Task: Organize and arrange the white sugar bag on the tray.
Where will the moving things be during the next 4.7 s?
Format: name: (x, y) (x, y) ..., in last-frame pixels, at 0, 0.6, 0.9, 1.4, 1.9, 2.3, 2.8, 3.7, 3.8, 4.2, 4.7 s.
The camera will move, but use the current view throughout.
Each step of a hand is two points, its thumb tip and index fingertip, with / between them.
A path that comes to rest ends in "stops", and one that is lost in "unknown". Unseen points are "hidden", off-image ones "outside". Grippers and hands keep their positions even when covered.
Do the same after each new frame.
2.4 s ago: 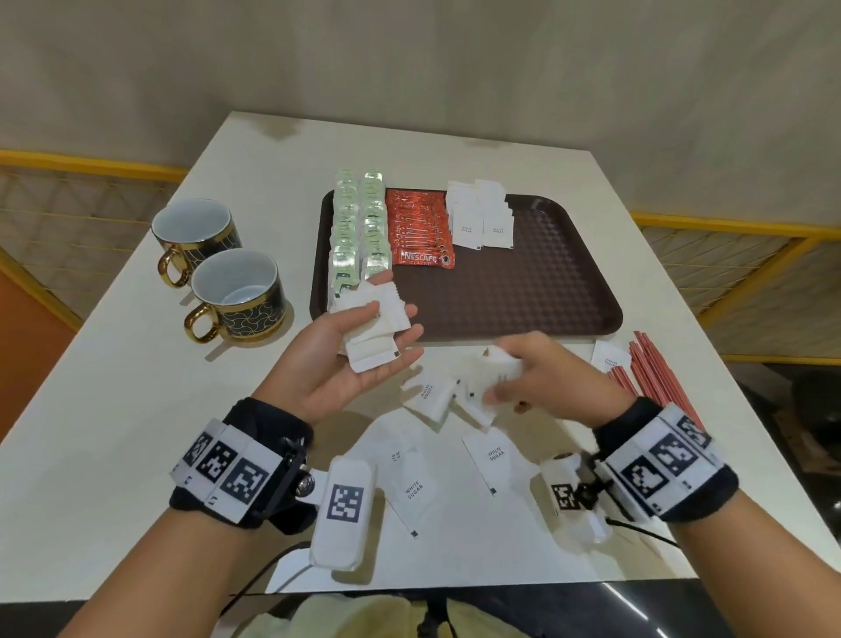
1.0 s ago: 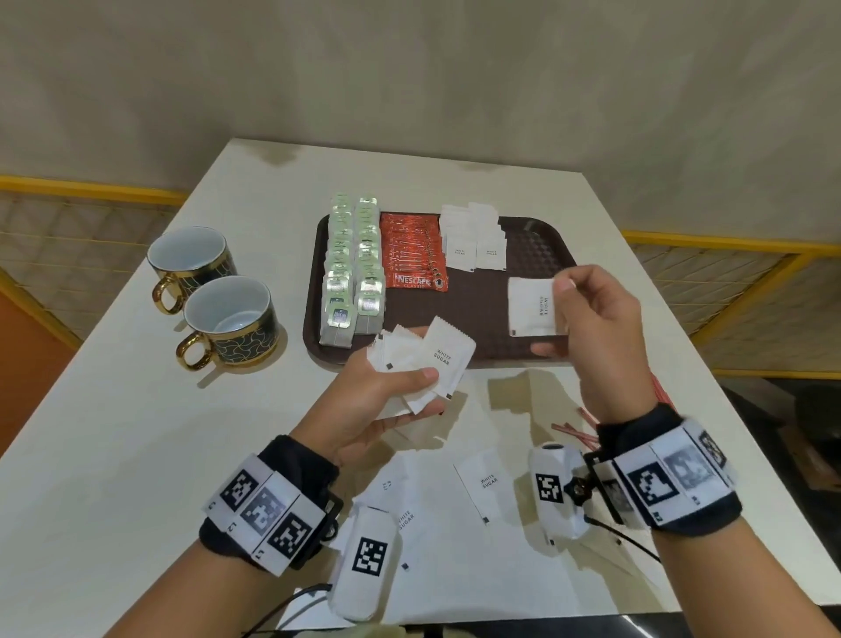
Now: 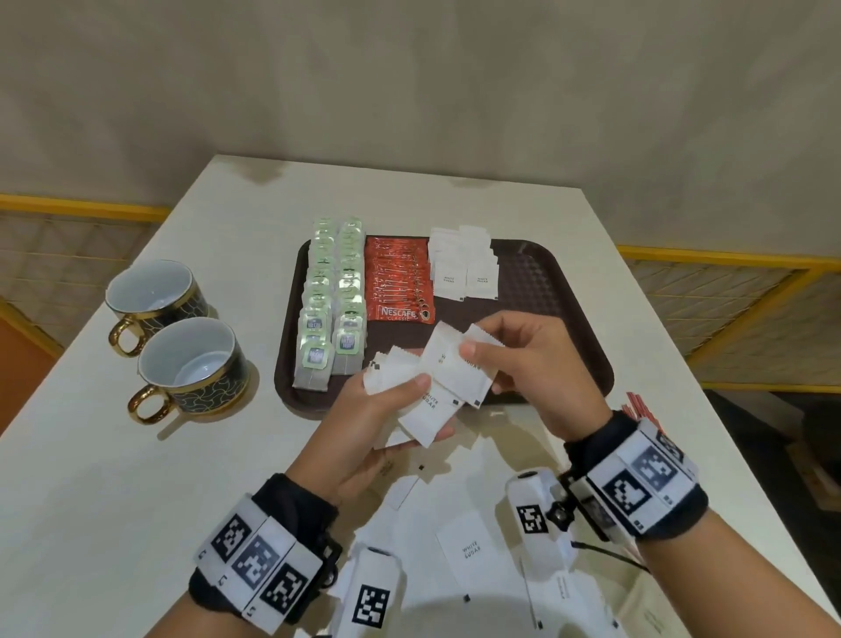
stack of white sugar packets: (414, 392) (358, 384) (359, 385) (356, 390) (357, 388) (370, 368) (383, 365) (360, 389) (360, 388) (349, 392) (353, 391)
white sugar packet: (459, 363) (460, 279) (475, 274) (482, 287) (482, 289) hidden hidden hidden hidden hidden hidden
white sugar packet: hidden hidden hidden hidden hidden hidden (464, 301) (475, 279) (462, 274) (464, 270) (484, 291)
left hand: (430, 380)/(437, 355) (370, 369)/(373, 345) (371, 371)/(374, 347) (369, 377)/(370, 353) (368, 373)/(373, 348) (370, 352)/(373, 325) (391, 358)/(394, 325) (393, 383)/(391, 357) (393, 385)/(391, 358) (381, 387)/(379, 361) (382, 381)/(383, 359)
right hand: (463, 345)/(467, 347) (466, 268)/(465, 261) (477, 270)/(477, 248) (487, 288)/(491, 271) (481, 289)/(489, 269) (418, 280)/(430, 274) (465, 301)/(465, 290) (477, 275)/(475, 273) (464, 271)/(460, 267) (461, 270)/(459, 264) (485, 288)/(488, 271)

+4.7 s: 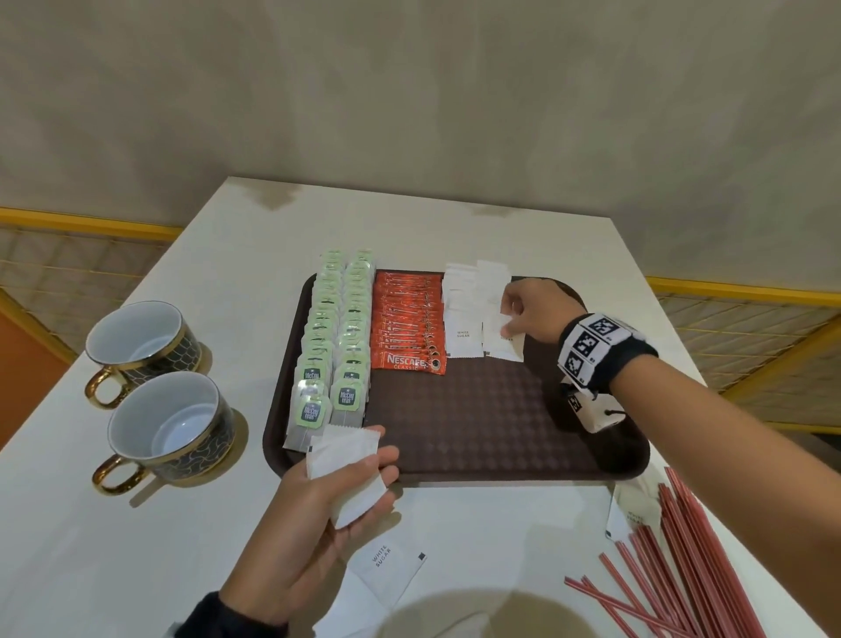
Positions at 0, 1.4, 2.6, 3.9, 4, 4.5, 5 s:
stack of white sugar packets: (346, 470) (392, 448) (407, 450) (365, 455) (362, 454) (357, 457) (351, 456)
white sugar packet: (502, 338) (505, 369) hidden hidden hidden hidden hidden
white sugar packet: hidden (428, 429) (473, 387) (511, 350) stops
left hand: (380, 459)/(382, 429) (387, 426)/(407, 408) (433, 454)/(431, 425) (391, 451)/(392, 424) (388, 448)/(389, 423) (381, 453)/(381, 425) (373, 455)/(364, 420)
right hand: (503, 335)/(508, 315) (412, 460)/(420, 398) (478, 389)/(474, 382) (510, 350)/(528, 361) (508, 348)/(529, 358) (514, 344)/(527, 342) (515, 364)/(526, 356)

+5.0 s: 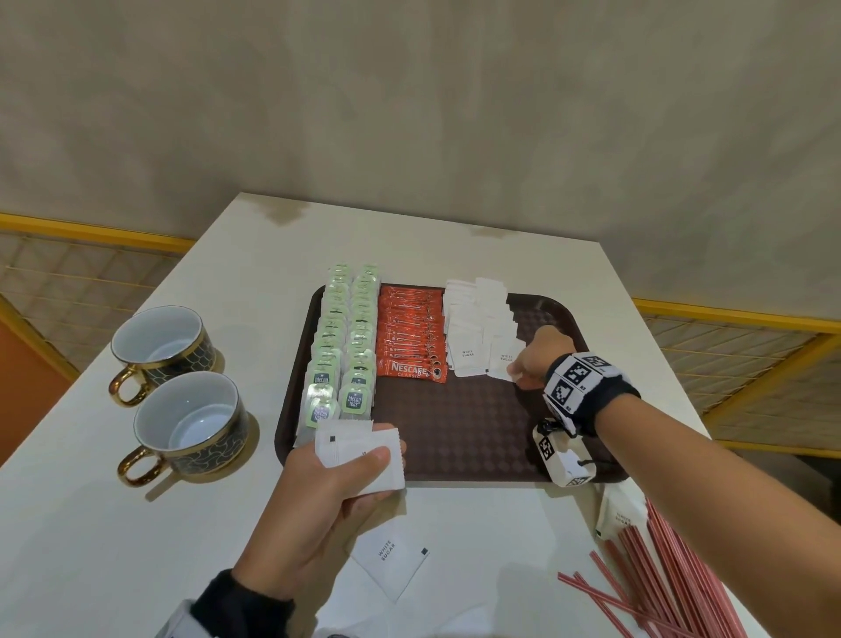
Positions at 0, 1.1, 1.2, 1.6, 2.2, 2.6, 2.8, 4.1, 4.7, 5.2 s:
stack of white sugar packets: (361, 453) (358, 453) (359, 452) (373, 434) (389, 421) (444, 362) (463, 369) hidden hidden hidden
bundle of red stirrers: (670, 578) (670, 578) (670, 578) (670, 578) (670, 578) (670, 578) (670, 578) (670, 578) (670, 578) (654, 561)
white sugar packet: hidden (372, 454) (373, 452) (391, 430) (491, 338) (509, 367) (504, 368) stops
left hand: (384, 450)/(373, 420) (358, 428)/(379, 413) (357, 425)/(379, 412) (368, 415)/(370, 395) (383, 388)/(414, 389) (458, 330)/(469, 330) (462, 349)/(465, 342) outside (376, 626)/(419, 537) outside/(493, 596)
right hand: (511, 375)/(522, 368) (473, 367)/(456, 327) (470, 366)/(458, 328) (451, 352)/(465, 316) (512, 349)/(518, 340) (524, 349)/(515, 346) (517, 344)/(511, 344) outside outside outside/(635, 588)

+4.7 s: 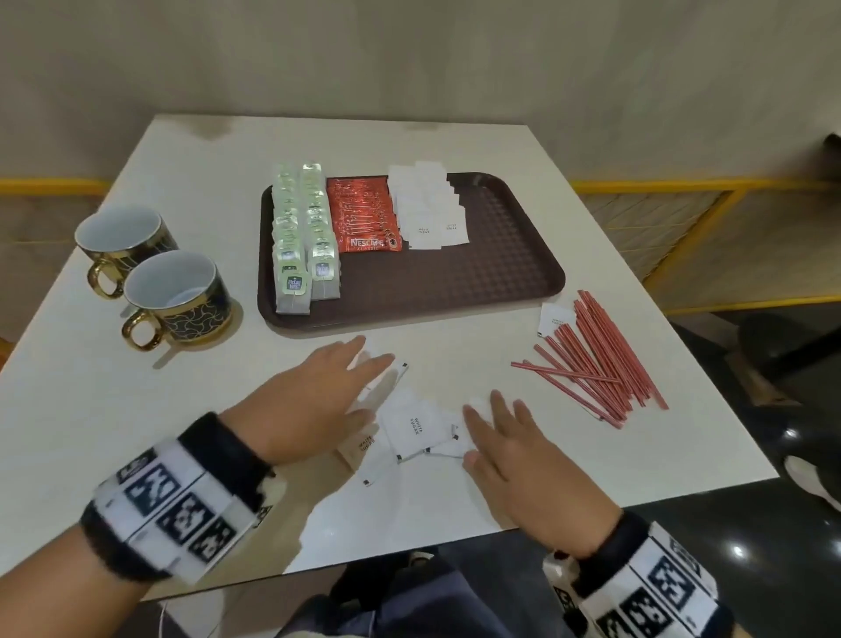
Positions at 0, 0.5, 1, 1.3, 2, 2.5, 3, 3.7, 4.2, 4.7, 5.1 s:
bunch of white sugar packets: hidden hidden hidden hidden hidden hidden (489, 384) (416, 307) (298, 372) (264, 392) (270, 389)
bundle of red stirrers: (598, 359) (582, 344) (596, 353) (596, 360) (595, 340) (603, 344) (616, 348) stops
white sugar packet: (481, 412) (475, 445) (593, 399) (566, 407) (562, 405) (562, 405) (536, 385) hidden hidden hidden hidden
white sugar packet: (556, 318) (556, 318) (556, 318) (556, 318) (537, 321) (487, 378) hidden hidden hidden hidden hidden
left hand: (375, 407)/(397, 344) (450, 401)/(460, 370) (559, 428)/(587, 402) (537, 408)/(561, 401) (500, 341)/(533, 325) (465, 374)/(495, 371) (475, 378)/(465, 374) (457, 316)/(433, 307) (312, 354)/(329, 343) (271, 352)/(295, 342) (279, 350)/(293, 345)
right hand: (466, 451)/(460, 401) (550, 390)/(568, 358) (593, 344)/(590, 350) (584, 340)/(586, 342) (589, 349)/(590, 357) (588, 348)/(591, 344) (555, 387)/(564, 392) (404, 350)/(410, 325) (401, 469)/(382, 394) (353, 448)/(338, 413) (359, 440)/(353, 412)

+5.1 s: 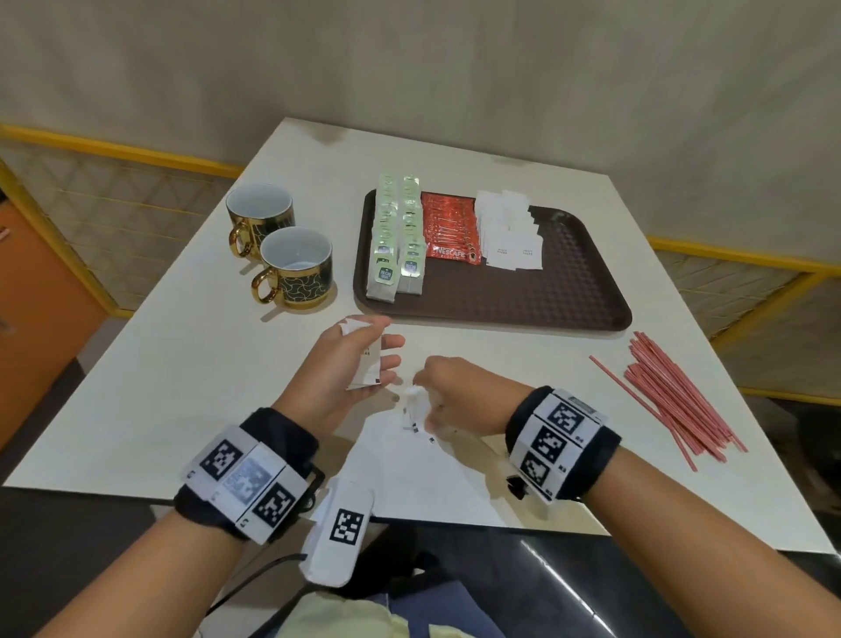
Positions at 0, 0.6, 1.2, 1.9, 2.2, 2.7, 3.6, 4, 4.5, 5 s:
bunch of white sugar packets: (365, 353) (429, 370) (376, 325) (442, 339) (437, 339) (513, 323) (478, 289) (433, 283) (435, 285) (453, 274)
white sugar packet: hidden hidden hidden hidden hidden (533, 327) (519, 278) (511, 257) (537, 255) (531, 256)
left hand: (380, 321)/(391, 320) (445, 350)/(452, 347) (395, 318)/(406, 281) (457, 309)/(477, 303) (459, 301)/(467, 312) (528, 306)/(535, 295) (498, 268)/(504, 266) (449, 263)/(447, 255) (445, 260)/(448, 254) (460, 258)/(469, 250)
right hand: (425, 418)/(422, 394) (442, 353)/(438, 293) (471, 358)/(484, 362) (504, 460)/(502, 422) (528, 347)/(538, 345) (539, 323)/(550, 292) (530, 274)/(526, 271) (517, 253)/(518, 248) (544, 257)/(544, 247) (531, 242)/(553, 228)

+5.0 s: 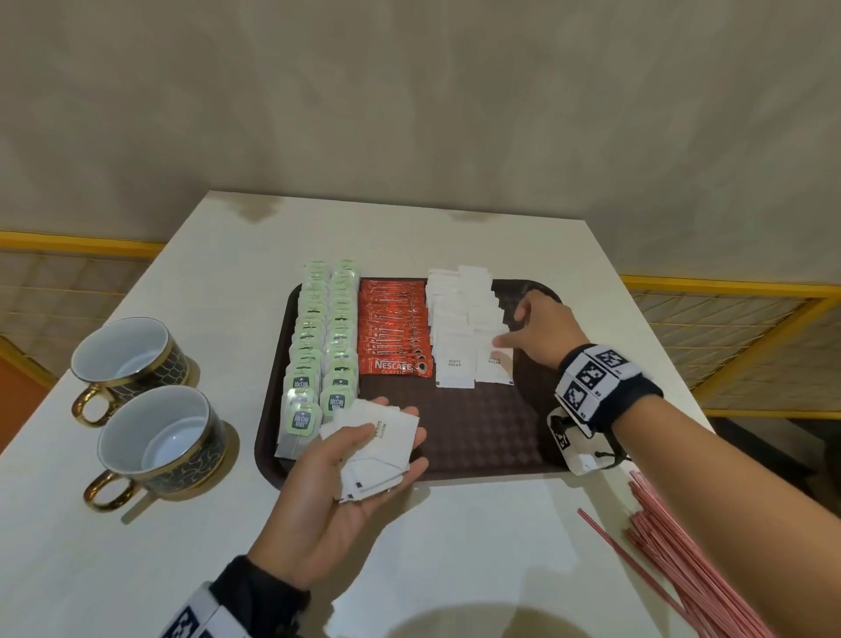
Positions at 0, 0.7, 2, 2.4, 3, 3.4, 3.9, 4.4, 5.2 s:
bunch of white sugar packets: (372, 449) (378, 451) (369, 474) (345, 466) (356, 454) (362, 453) (377, 444) (389, 451) (377, 442)
white sugar packet: hidden (458, 409) (476, 372) (456, 348) (500, 369) (493, 367) hidden hidden hidden
white sugar packet: hidden hidden hidden hidden hidden hidden (384, 438) (429, 416) (444, 425)
left hand: (378, 431)/(397, 400) (394, 439)/(404, 402) (391, 436)/(394, 421) (364, 431)/(371, 416) (372, 416)/(381, 402) (375, 415)/(387, 400) (379, 419)/(402, 398) (411, 433)/(421, 402) (398, 416)/(411, 413)
right hand: (493, 343)/(518, 323) (469, 401)/(469, 402) (486, 361)/(478, 355) (462, 351)/(471, 352) (504, 372)/(512, 363) (478, 367)/(483, 335) (450, 380)/(446, 362) (429, 415)/(428, 394) (458, 422)/(455, 410)

